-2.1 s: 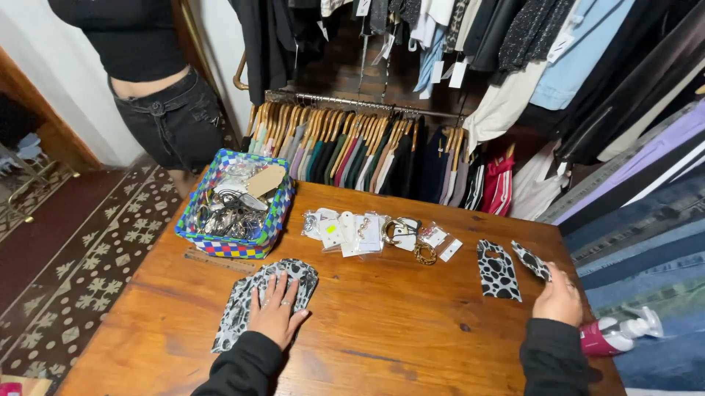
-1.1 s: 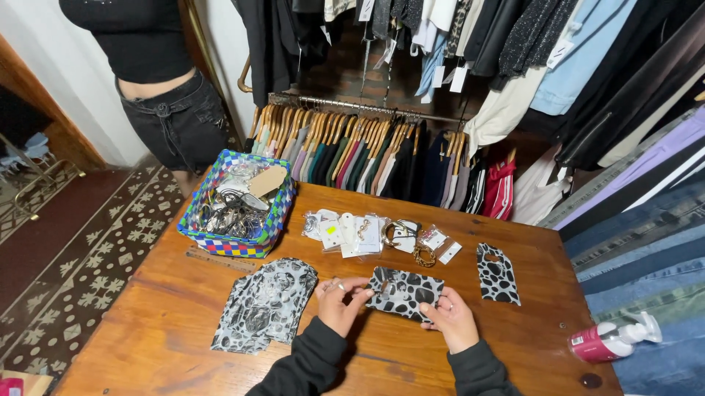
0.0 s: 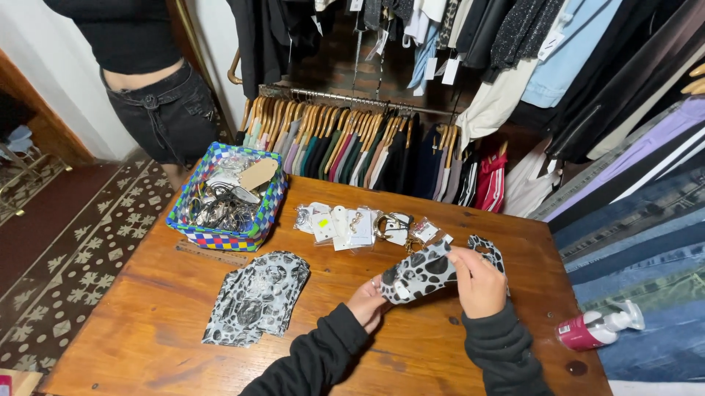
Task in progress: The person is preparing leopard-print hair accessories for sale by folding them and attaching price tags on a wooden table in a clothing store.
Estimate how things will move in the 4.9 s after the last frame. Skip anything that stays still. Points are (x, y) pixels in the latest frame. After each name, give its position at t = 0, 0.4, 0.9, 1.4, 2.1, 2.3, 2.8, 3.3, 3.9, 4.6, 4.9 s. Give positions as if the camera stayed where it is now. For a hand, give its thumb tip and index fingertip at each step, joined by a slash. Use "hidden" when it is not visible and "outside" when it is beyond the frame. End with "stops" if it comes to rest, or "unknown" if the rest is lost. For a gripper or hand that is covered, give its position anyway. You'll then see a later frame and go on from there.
leopard-print plastic bag: (419, 274) (471, 290) (378, 292) (271, 294) hidden hidden hidden hidden hidden hidden hidden
leopard-print plastic bag: (488, 255) (488, 255) (488, 255) (482, 261) (387, 302) (392, 303) (458, 315) (482, 320) (275, 291) hidden hidden
small white earring card: (401, 289) (326, 225) (324, 240) stops
left hand: (398, 292)/(400, 274) (329, 227)/(337, 210) (371, 301)/(368, 281) (280, 310)/(279, 278) (380, 294)/(392, 291) (357, 281)/(401, 284) (349, 244)/(356, 251) (404, 254)/(405, 260) (269, 295)/(253, 260) (364, 316)/(357, 271) (410, 340)/(397, 297)
right hand: (456, 257)/(450, 252) (515, 278)/(510, 279) (359, 340)/(355, 313) (471, 279)/(484, 264) (413, 289)/(424, 295) (414, 278)/(420, 283) (501, 288)/(493, 290) (500, 321)/(503, 325) (405, 353)/(401, 352) (401, 329)/(403, 291) (407, 333)/(423, 298)

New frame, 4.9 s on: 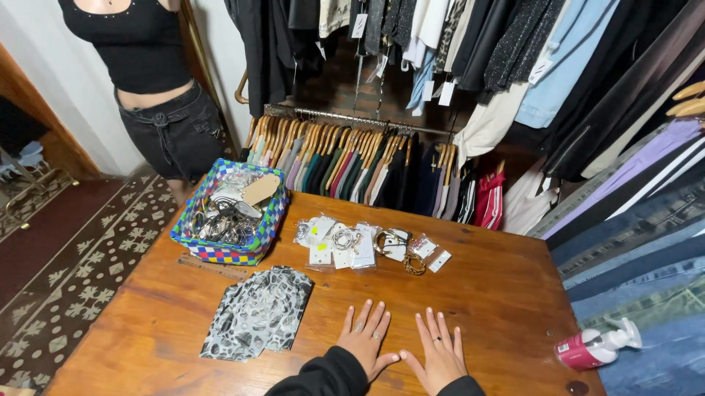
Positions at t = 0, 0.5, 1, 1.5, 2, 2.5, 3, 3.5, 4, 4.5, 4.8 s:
leopard-print plastic bag: hidden hidden hidden hidden hidden hidden (272, 297) (380, 312) (381, 300) (380, 295) (384, 295)
gold chain bracelet: (414, 264) (414, 264) (414, 264) (414, 264) (414, 264) (420, 269) (428, 278) (431, 307) (422, 320) (417, 324) (415, 326)
left hand: (402, 356)/(391, 313) (371, 308)/(388, 314) (343, 300)/(371, 282) (396, 347)/(387, 307) (287, 310)/(277, 296) (290, 306)/(279, 302) (277, 291)/(270, 287) (382, 341)/(380, 329) (383, 316)/(380, 319) (396, 312)/(391, 312) (403, 316)/(399, 313)
right hand: (400, 350)/(417, 314) (442, 326)/(426, 329) (463, 322)/(445, 306) (410, 343)/(426, 310) (413, 302)/(419, 279) (420, 282)/(425, 277) (427, 287)/(431, 284) (437, 314)/(430, 314) (431, 327)/(420, 321) (423, 331)/(426, 312) (421, 332)/(424, 312)

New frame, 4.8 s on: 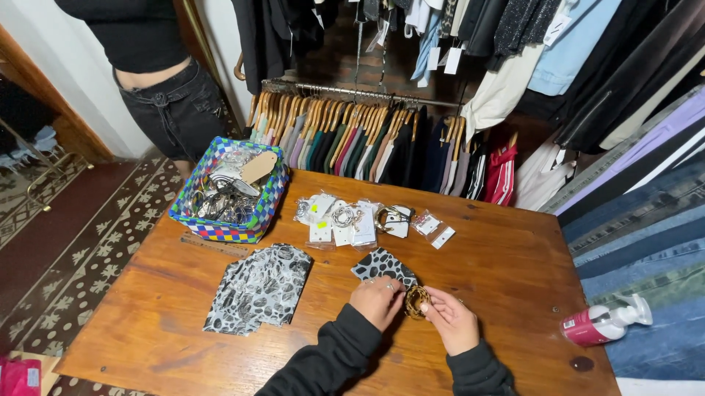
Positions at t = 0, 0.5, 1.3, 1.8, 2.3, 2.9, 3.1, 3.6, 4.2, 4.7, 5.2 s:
leopard-print plastic bag: (384, 272) (407, 275) (409, 284) (398, 282) (390, 289) (384, 290) (392, 285) (400, 282) (403, 273) (387, 317) (363, 300)
gold chain bracelet: (416, 303) (414, 293) (416, 307) (416, 304) (416, 302) (408, 296) (406, 290) (403, 280) hidden hidden hidden
left hand: (403, 292)/(399, 290) (420, 308)/(415, 307) (402, 297)/(397, 292) (418, 313)/(411, 309) (409, 297)/(401, 301) (396, 286)/(388, 292) (393, 284)/(388, 289) (396, 274)/(388, 277) (411, 277)/(402, 274) (374, 312)/(368, 306) (252, 272)/(249, 259)
right hand: (421, 309)/(426, 289) (429, 305)/(438, 278) (426, 306)/(428, 295) (429, 304)/(431, 289) (423, 296)/(423, 296) (421, 295)/(421, 299) (422, 285)/(424, 285) (413, 269)/(414, 264) (419, 250)/(422, 247) (404, 280)/(409, 276) (431, 249)/(428, 245)

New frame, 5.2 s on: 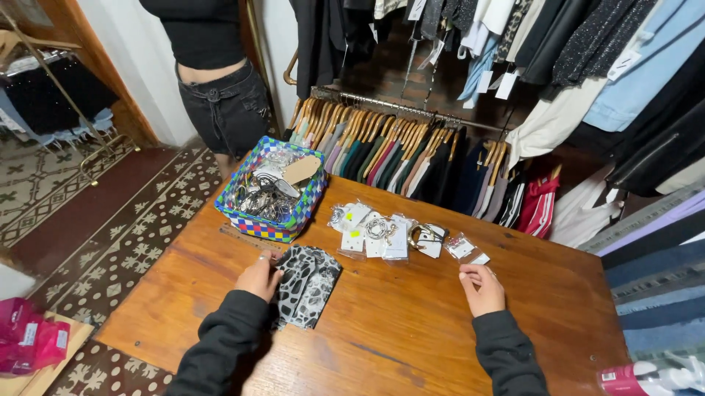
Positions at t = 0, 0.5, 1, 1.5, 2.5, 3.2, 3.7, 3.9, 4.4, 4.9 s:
leopard-print plastic bag: (389, 316) (368, 297) (504, 272) stops
leopard-print plastic bag: hidden hidden hidden hidden hidden hidden hidden hidden (302, 282) (362, 309)
silver bracelet: (380, 228) (380, 228) (380, 228) (380, 228) (380, 228) (430, 304) (471, 367) (478, 372) (470, 370) (480, 368)
left hand: (280, 271)/(279, 258) (357, 279)/(357, 276) (364, 298)/(368, 295) (410, 333)/(407, 298) (402, 345)/(405, 309) (385, 232)/(391, 213) (454, 372)/(463, 328) (339, 275)/(346, 256) (299, 262)/(302, 252) (341, 286)/(357, 282)
right hand: (462, 273)/(459, 269) (409, 334)/(410, 294) (512, 272)/(534, 259) (501, 322)/(524, 303) outside outside (471, 358)/(465, 341) (481, 363)/(471, 349) (471, 361)/(462, 349) (481, 359)/(471, 346)

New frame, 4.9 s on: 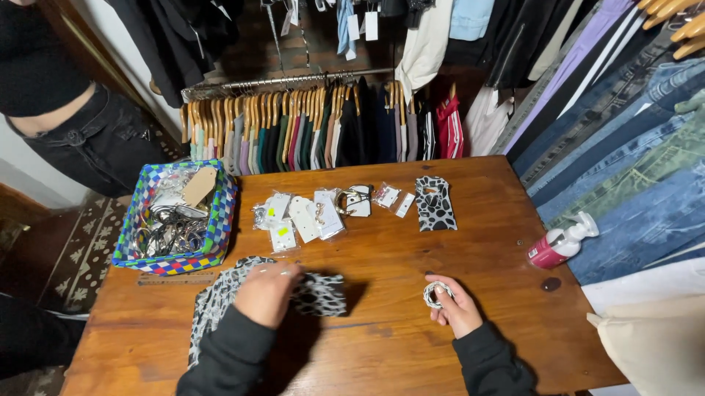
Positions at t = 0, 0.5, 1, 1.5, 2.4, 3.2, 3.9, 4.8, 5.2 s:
leopard-print plastic bag: (316, 294) (389, 292) (391, 296) (389, 297) (393, 282) (393, 282) (426, 293) (421, 253) (411, 292)
leopard-print plastic bag: hidden (369, 299) (344, 302) stops
silver bracelet: (438, 295) (437, 285) (422, 262) (413, 253) (408, 267) (402, 258) (417, 259) hidden hidden
left hand: (287, 281)/(301, 271) (385, 263)/(375, 252) (400, 260)/(390, 256) (397, 258)/(390, 258) (405, 255)/(406, 253) (397, 234)/(403, 232) (409, 262)/(406, 258) (413, 266)/(403, 256) (417, 303)/(403, 250)
right hand: (436, 287)/(426, 279) (443, 279)/(435, 264) (422, 252)/(412, 239) (414, 246)/(411, 232) (412, 255)/(412, 251) (409, 248)/(411, 242) (425, 239)/(426, 241) (428, 262)/(432, 258) (428, 278)/(442, 279)

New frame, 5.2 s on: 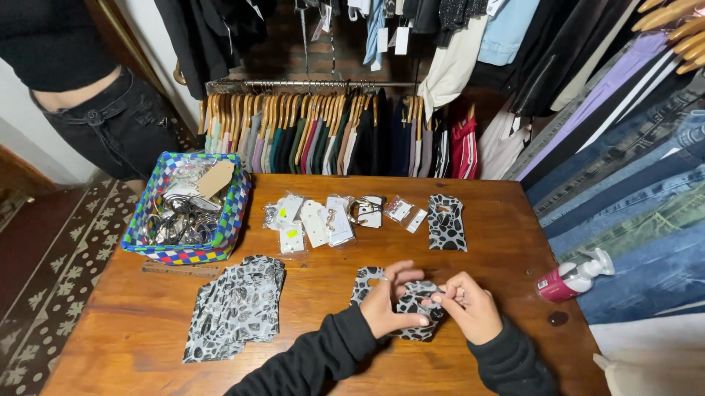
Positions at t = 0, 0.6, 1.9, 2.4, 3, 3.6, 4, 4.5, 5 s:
leopard-print plastic bag: (419, 309) (471, 230) (477, 230) stops
leopard-print plastic bag: (367, 288) (367, 288) (362, 316) (359, 318) (354, 322) (338, 311) (333, 307) (327, 322) (331, 321)
plastic-wrapped jewelry card: (338, 220) (338, 220) (338, 220) (338, 220) (338, 220) (336, 225) (372, 257) (374, 283) (374, 285)
left hand: (424, 321)/(413, 266) (367, 257)/(373, 250) (373, 300)/(364, 292) (373, 308)/(366, 307) (371, 303)/(363, 307) (359, 288)/(352, 280) stops
right hand: (436, 297)/(450, 299) (482, 242)/(505, 221) (378, 291)/(380, 295) (357, 275)/(359, 280) (277, 250)/(281, 243) (331, 231)/(329, 217) (383, 248)/(379, 235) (382, 274)/(379, 262) (386, 283)/(385, 270)

